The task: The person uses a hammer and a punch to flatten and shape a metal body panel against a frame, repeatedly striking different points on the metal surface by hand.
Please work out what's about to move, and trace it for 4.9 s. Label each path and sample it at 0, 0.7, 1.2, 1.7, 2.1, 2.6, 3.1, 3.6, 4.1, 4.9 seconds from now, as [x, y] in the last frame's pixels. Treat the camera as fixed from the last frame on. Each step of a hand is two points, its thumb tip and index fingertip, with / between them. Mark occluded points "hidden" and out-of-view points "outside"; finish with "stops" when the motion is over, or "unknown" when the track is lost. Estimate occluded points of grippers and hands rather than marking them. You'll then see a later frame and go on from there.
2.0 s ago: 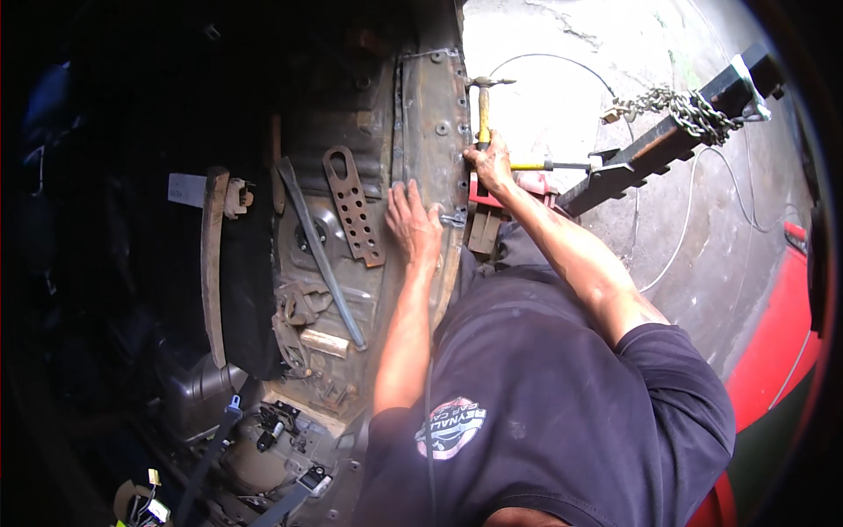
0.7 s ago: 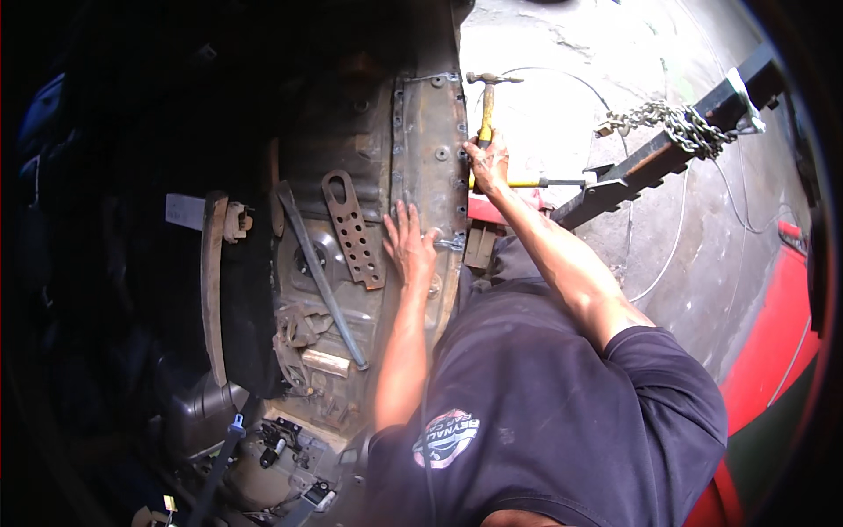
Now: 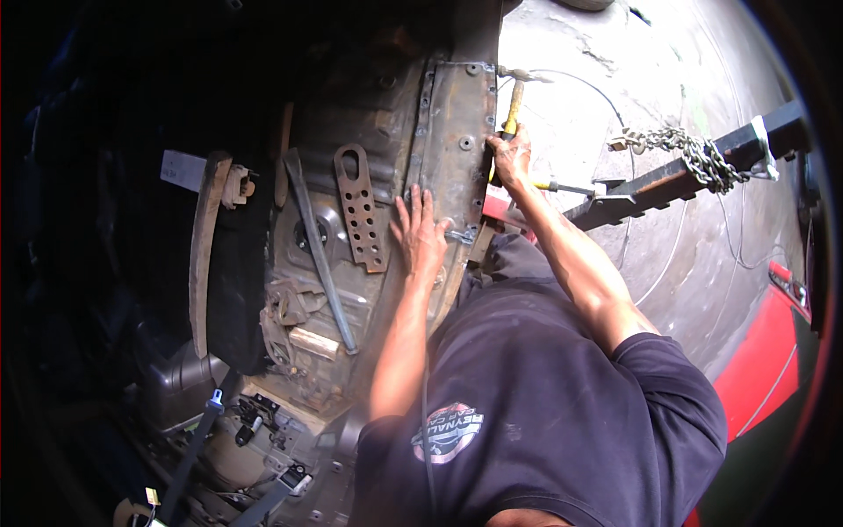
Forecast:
yellow-handled body hammer: [512, 113] [513, 116] [505, 117] [500, 118] [504, 120] [487, 124] [486, 129] [494, 123] stops
left hand: [444, 225]/[426, 193] [447, 225]/[428, 193] [463, 182]/[447, 132] [460, 160]/[449, 123] [462, 136]/[445, 108] stops
right hand: [489, 137]/[502, 129] [491, 138]/[505, 129] [485, 139]/[503, 130] [483, 142]/[496, 134] [486, 146]/[502, 137] [515, 161]/[511, 126] [504, 161]/[506, 128] [510, 158]/[512, 130] [509, 157]/[510, 131] [512, 165]/[515, 130]

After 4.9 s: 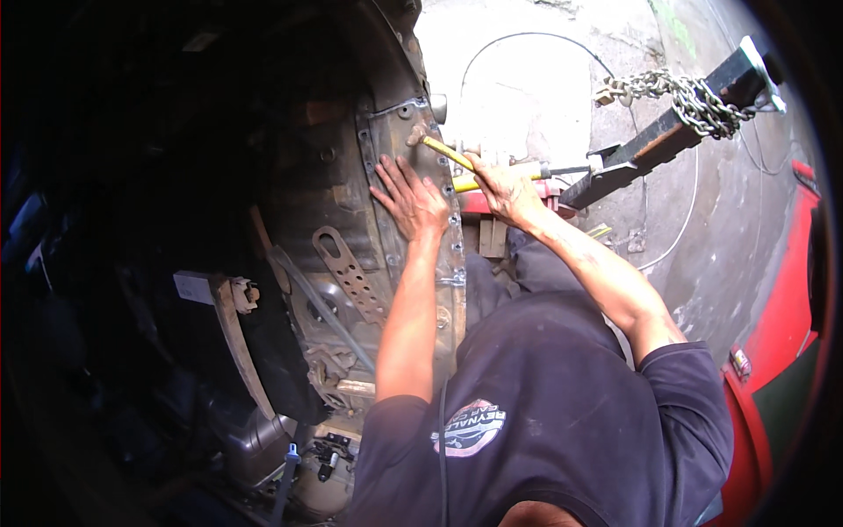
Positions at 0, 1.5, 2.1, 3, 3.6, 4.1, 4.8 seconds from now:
yellow-handled body hammer: [452, 154] [436, 168] [454, 147] [464, 125] [464, 125] [462, 129] [470, 138]
right hand: [483, 187]/[472, 152] [474, 187]/[458, 156] [481, 176]/[468, 141] [490, 154]/[477, 123] [498, 148]/[482, 122] [498, 148]/[481, 127] [502, 158]/[486, 135]

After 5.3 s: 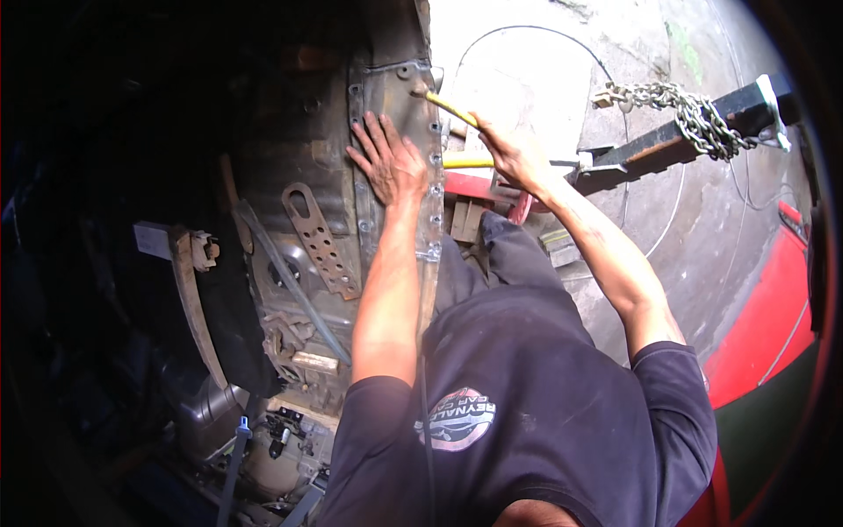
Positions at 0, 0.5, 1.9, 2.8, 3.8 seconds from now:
yellow-handled body hammer: [454, 111] [452, 107] [434, 109] [457, 122] [472, 114]
right hand: [485, 139]/[472, 109] [484, 135]/[470, 107] [484, 146]/[468, 110] [484, 147]/[472, 123] [504, 149]/[491, 118]

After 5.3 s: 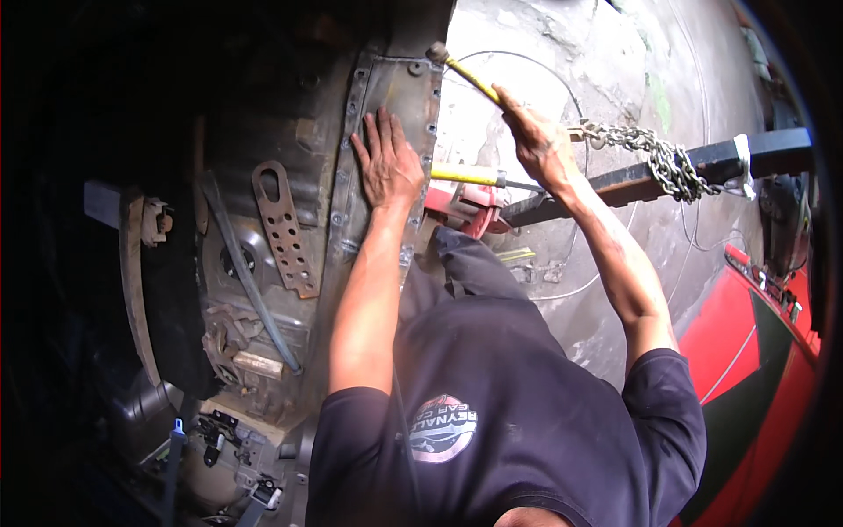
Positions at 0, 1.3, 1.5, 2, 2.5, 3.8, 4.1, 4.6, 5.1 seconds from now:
yellow-handled body hammer: [478, 83] [425, 88] [455, 84] [455, 114] [456, 108] [457, 116] [460, 116] [408, 149] [385, 165]
gray sheet-metal panel with drilled edges: [394, 153] [394, 155] [396, 153] [400, 156] [402, 158] [389, 158] [393, 156] [294, 206] [284, 214]
left hand: [409, 141]/[392, 111] [411, 147]/[393, 117] [414, 145]/[396, 116] [410, 168]/[395, 142] [403, 182]/[380, 163] [351, 187]/[342, 173] [353, 185]/[348, 178] [270, 244]/[271, 241] [274, 246]/[256, 237]
right hand: [509, 117]/[497, 84] [458, 118]/[447, 93] [466, 125]/[468, 106] [435, 153]/[448, 142] [438, 150]/[447, 139] [432, 148]/[440, 137] [434, 145]/[442, 136] [404, 171]/[414, 153] [390, 167]/[375, 164]

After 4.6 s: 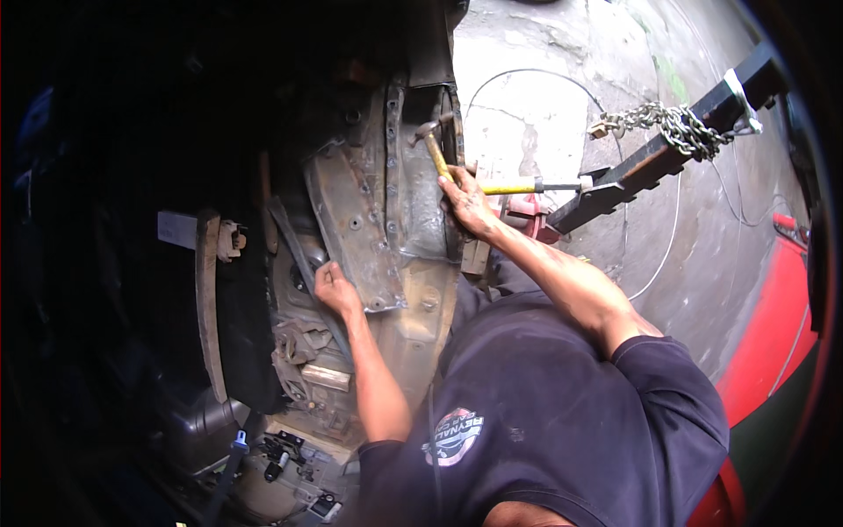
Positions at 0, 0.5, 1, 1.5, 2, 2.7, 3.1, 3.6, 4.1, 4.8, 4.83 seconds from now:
yellow-handled body hammer: [440, 163] [423, 179] [420, 158] [423, 157] [426, 168] [453, 191] [475, 207] [489, 184] [479, 165] stops
gray sheet-metal panel with drilled edges: [352, 228] [344, 234] [340, 224] [340, 224] [340, 224] [340, 224] [349, 230] [339, 230] [421, 173] [429, 170] [430, 171]
left hand: [333, 264]/[334, 262] [337, 266]/[319, 259] [353, 222]/[329, 211] [352, 223]/[328, 212] [353, 224]/[329, 213] [358, 219]/[333, 210] [339, 244]/[325, 243] [319, 250]/[319, 248] [390, 181]/[389, 182] [409, 187]/[392, 176] [409, 188]/[391, 177]
right hand: [440, 182]/[447, 167] [427, 179]/[414, 180] [421, 157]/[405, 163] [420, 147]/[410, 155] [422, 171]/[418, 180] [464, 221]/[463, 200] [487, 232]/[482, 212] [491, 218]/[494, 196] [464, 193]/[475, 177] [463, 185]/[475, 170] [464, 185]/[476, 170]

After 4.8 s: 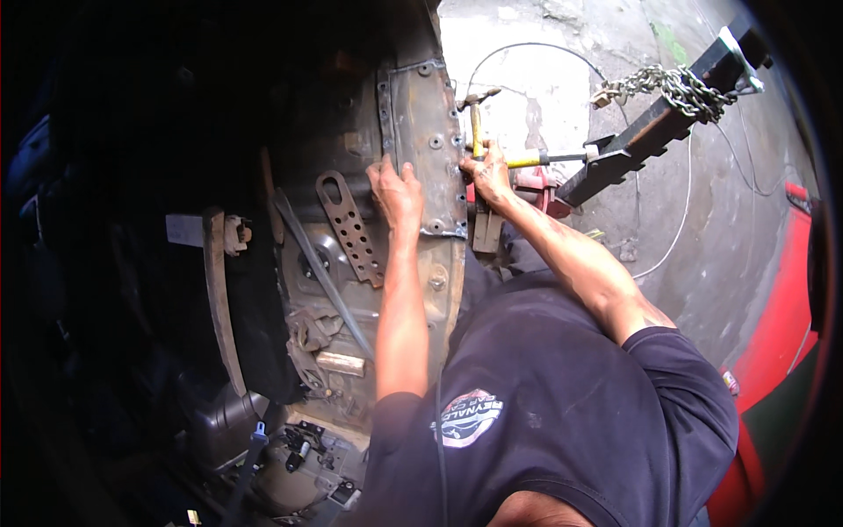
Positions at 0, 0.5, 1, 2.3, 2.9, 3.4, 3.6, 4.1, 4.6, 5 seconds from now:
yellow-handled body hammer: [476, 136] [471, 128] [491, 138] [475, 162] stops
left hand: [407, 168]/[389, 159] [424, 240]/[425, 239] [426, 232]/[406, 225] [437, 232]/[412, 215] [431, 230]/[402, 213] [431, 231]/[395, 216] stops
right hand: [464, 161]/[476, 146] [462, 158]/[477, 138] [483, 164]/[495, 146] [464, 189]/[477, 170] stops

